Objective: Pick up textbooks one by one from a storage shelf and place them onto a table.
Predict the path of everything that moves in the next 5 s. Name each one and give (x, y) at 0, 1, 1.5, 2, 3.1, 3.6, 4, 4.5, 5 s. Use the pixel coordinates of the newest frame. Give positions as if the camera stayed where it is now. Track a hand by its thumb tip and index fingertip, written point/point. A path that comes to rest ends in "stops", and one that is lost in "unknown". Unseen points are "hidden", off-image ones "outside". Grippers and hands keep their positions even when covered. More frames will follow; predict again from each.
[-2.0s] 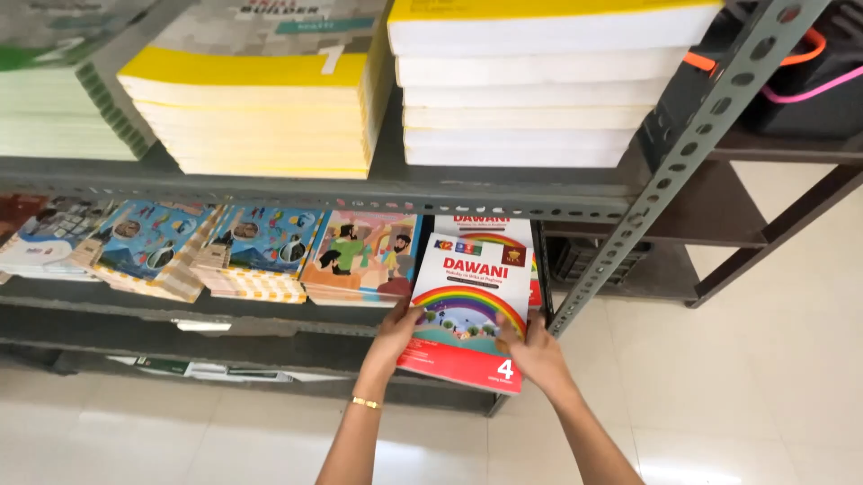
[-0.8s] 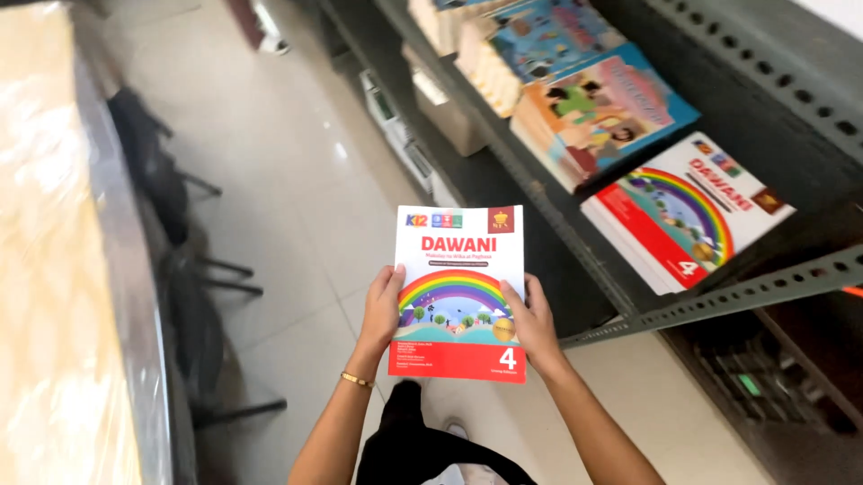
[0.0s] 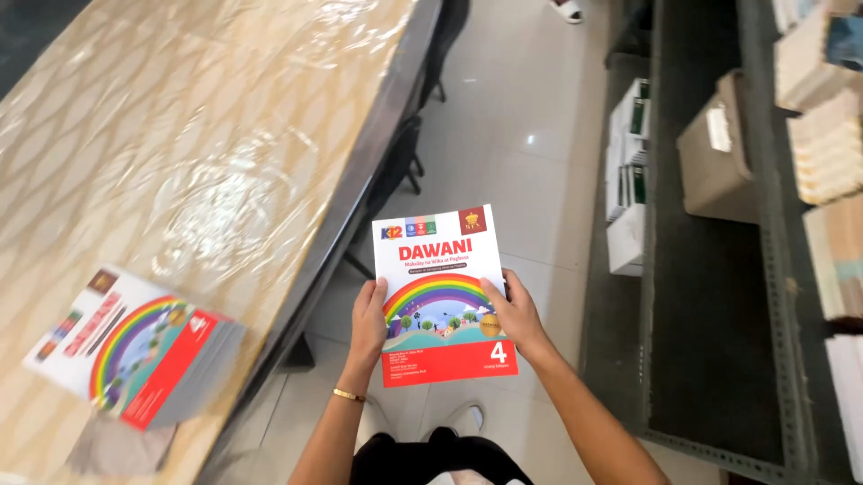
Dawani textbook with rainbow cover: (442, 295) (238, 299) (207, 287) (201, 279) (186, 274) (163, 291) (163, 291) (163, 291) hidden
left hand: (380, 279)/(390, 295) (190, 329)/(195, 330) (165, 316)/(146, 317) (159, 311)/(143, 308) (145, 313)/(133, 303) (192, 256)/(202, 247) (368, 252)/(384, 243) (558, 299)/(571, 299) (689, 337)/(694, 339)
right hand: (484, 282)/(486, 275) (257, 264)/(269, 257) (239, 262)/(248, 251) (228, 253)/(239, 241) (209, 251)/(225, 236) (279, 254)/(282, 242) (398, 271)/(407, 261) (567, 324)/(578, 312) (694, 367)/(708, 352)

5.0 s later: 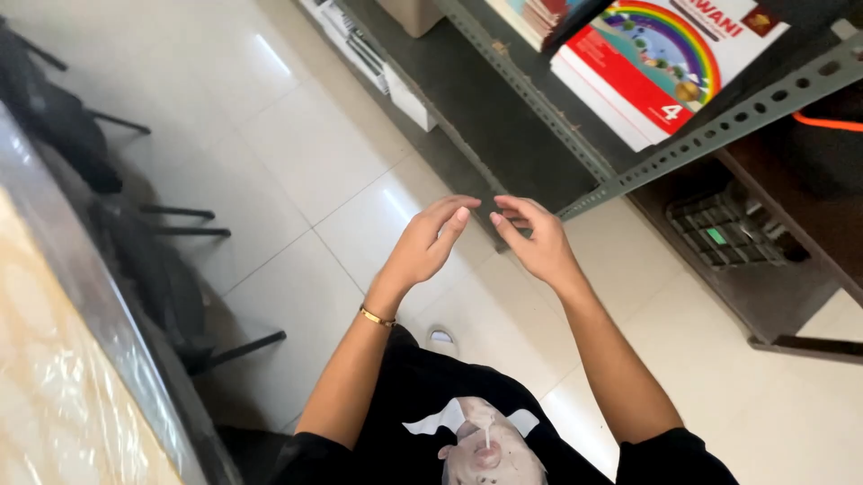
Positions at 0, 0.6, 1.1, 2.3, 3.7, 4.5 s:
Dawani textbook with rainbow cover: (663, 57) (663, 57) (587, 142) (554, 178) (417, 223) (211, 303)
left hand: (465, 211)/(476, 204) (509, 182)/(523, 174) (533, 178)/(541, 161) (496, 174)/(499, 156) (377, 186)/(390, 194) (191, 298)/(216, 298)
right hand: (496, 219)/(498, 199) (533, 206)/(551, 186) (575, 221)/(609, 206) (551, 240)/(598, 248) (486, 227)/(497, 220) (296, 263)/(305, 256)

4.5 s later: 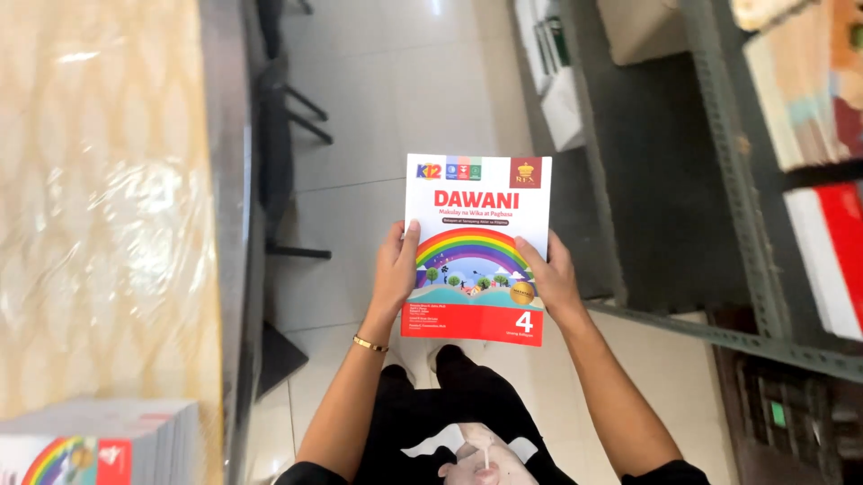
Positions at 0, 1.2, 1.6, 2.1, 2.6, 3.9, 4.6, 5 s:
Dawani textbook with rainbow cover: (475, 249) (21, 394) outside outside outside outside outside hidden
left hand: (412, 224)/(421, 232) (17, 425)/(41, 416) outside outside (2, 470)/outside (225, 310)/(231, 278) (444, 304)/(453, 273) (589, 302)/(593, 272)
right hand: (520, 240)/(519, 233) (122, 322)/(127, 301) (71, 359)/(81, 339) (72, 352)/(67, 317) (55, 351)/(59, 341) (264, 302)/(265, 283) (455, 297)/(468, 268) (582, 295)/(597, 268)

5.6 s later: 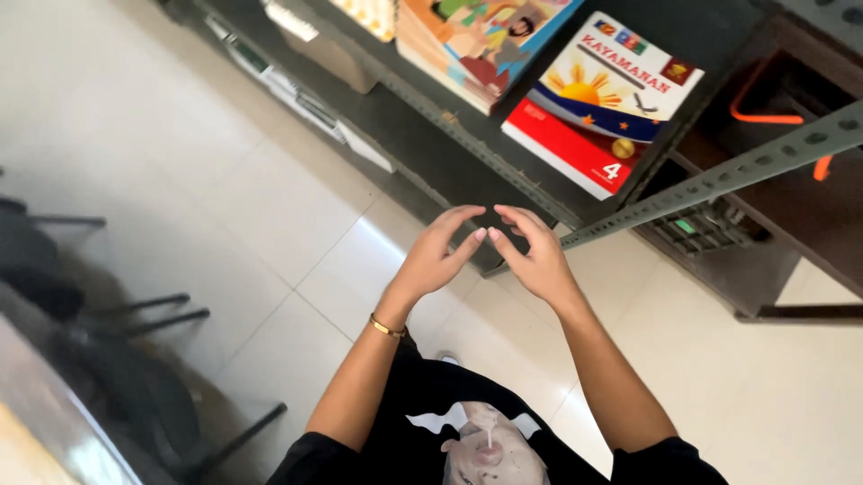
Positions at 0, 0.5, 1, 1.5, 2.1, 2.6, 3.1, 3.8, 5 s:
Kayamanan textbook with sun cover: (604, 104) (604, 104) (599, 170) (600, 171) (569, 201) (506, 208) (393, 216) (210, 300) outside
left hand: (482, 233)/(482, 209) (518, 198)/(521, 168) (555, 190)/(542, 152) (558, 188)/(542, 159) (525, 178)/(513, 189) (469, 169)/(464, 183) (340, 202)/(350, 210) (168, 321)/(198, 322) outside
right hand: (492, 235)/(498, 209) (544, 216)/(564, 199) (585, 220)/(628, 215) (575, 228)/(630, 225) (604, 236)/(599, 249) (552, 223)/(563, 214) (438, 208)/(446, 194) (253, 265)/(262, 256) outside/(0, 469)

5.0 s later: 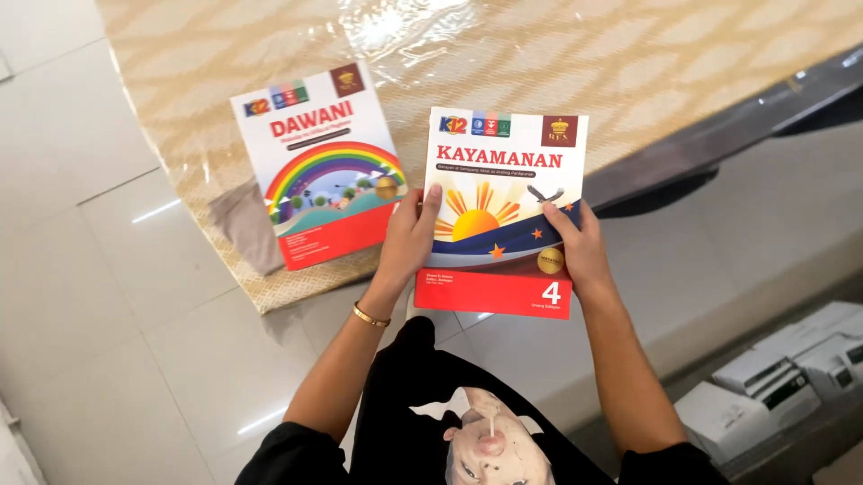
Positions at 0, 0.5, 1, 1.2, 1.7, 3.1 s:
Kayamanan textbook with sun cover: (500, 213) (447, 194) (412, 196) (406, 196) (395, 194) (394, 197)
left hand: (435, 188)/(437, 198) (370, 181)/(382, 191) (338, 191)/(349, 194) (347, 200)/(338, 192) (334, 204)/(319, 188) (325, 230)/(293, 216)
right hand: (549, 205)/(548, 195) (493, 179)/(491, 170) (457, 177)/(456, 171) (451, 177)/(449, 168) (439, 170)/(436, 164) (429, 189)/(446, 153)

